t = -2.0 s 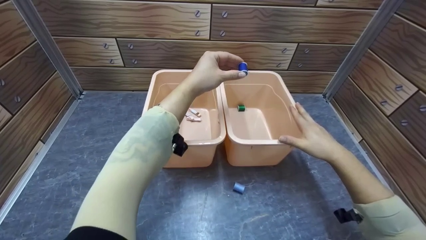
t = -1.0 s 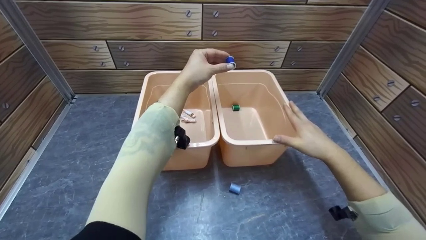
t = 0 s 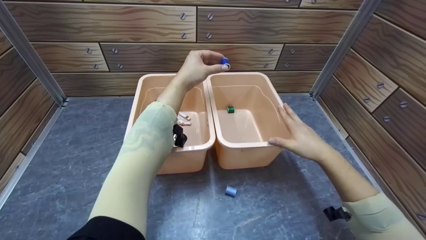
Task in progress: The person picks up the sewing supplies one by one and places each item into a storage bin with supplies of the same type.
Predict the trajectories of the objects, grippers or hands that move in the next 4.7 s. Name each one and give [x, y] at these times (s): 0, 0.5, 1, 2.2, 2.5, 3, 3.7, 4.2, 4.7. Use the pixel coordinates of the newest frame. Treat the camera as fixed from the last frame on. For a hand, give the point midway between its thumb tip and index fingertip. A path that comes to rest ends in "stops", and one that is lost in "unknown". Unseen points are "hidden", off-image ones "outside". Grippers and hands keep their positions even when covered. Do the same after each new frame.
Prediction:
dark blue thread spool: [225, 63] [227, 67] [229, 78] hidden hidden hidden hidden hidden hidden
left hand: [233, 70] [235, 73] [237, 84] [230, 96] [238, 91] [258, 92] [254, 138] [253, 168] [248, 183]

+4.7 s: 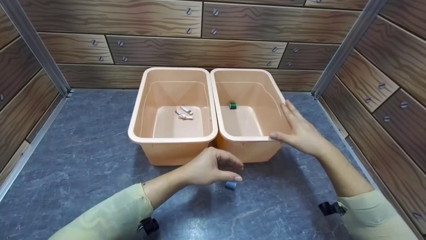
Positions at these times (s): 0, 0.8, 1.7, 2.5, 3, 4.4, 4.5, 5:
left hand: [248, 176] [240, 185] stops

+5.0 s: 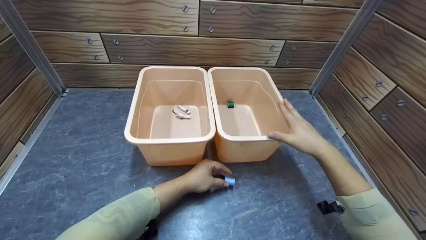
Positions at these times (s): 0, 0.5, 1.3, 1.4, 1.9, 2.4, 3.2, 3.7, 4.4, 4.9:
light blue thread spool: [230, 181] [236, 182] [245, 167] [246, 163] [251, 144] [252, 128] [258, 102] [262, 89] [262, 74] [260, 73]
left hand: [236, 182] [242, 182] [251, 169] [251, 165] [258, 145] [258, 131] [264, 105] [267, 93] [267, 79] [264, 78]

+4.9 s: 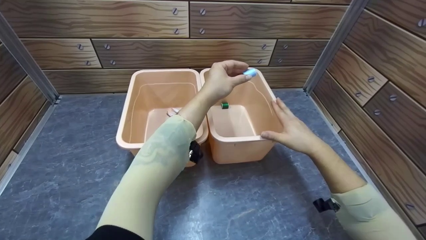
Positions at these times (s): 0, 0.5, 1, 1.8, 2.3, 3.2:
light blue thread spool: [250, 73] [248, 72] [243, 75] [239, 79] [238, 88] [229, 123]
left hand: [255, 77] [253, 77] [250, 79] [246, 83] [245, 91] [239, 81]

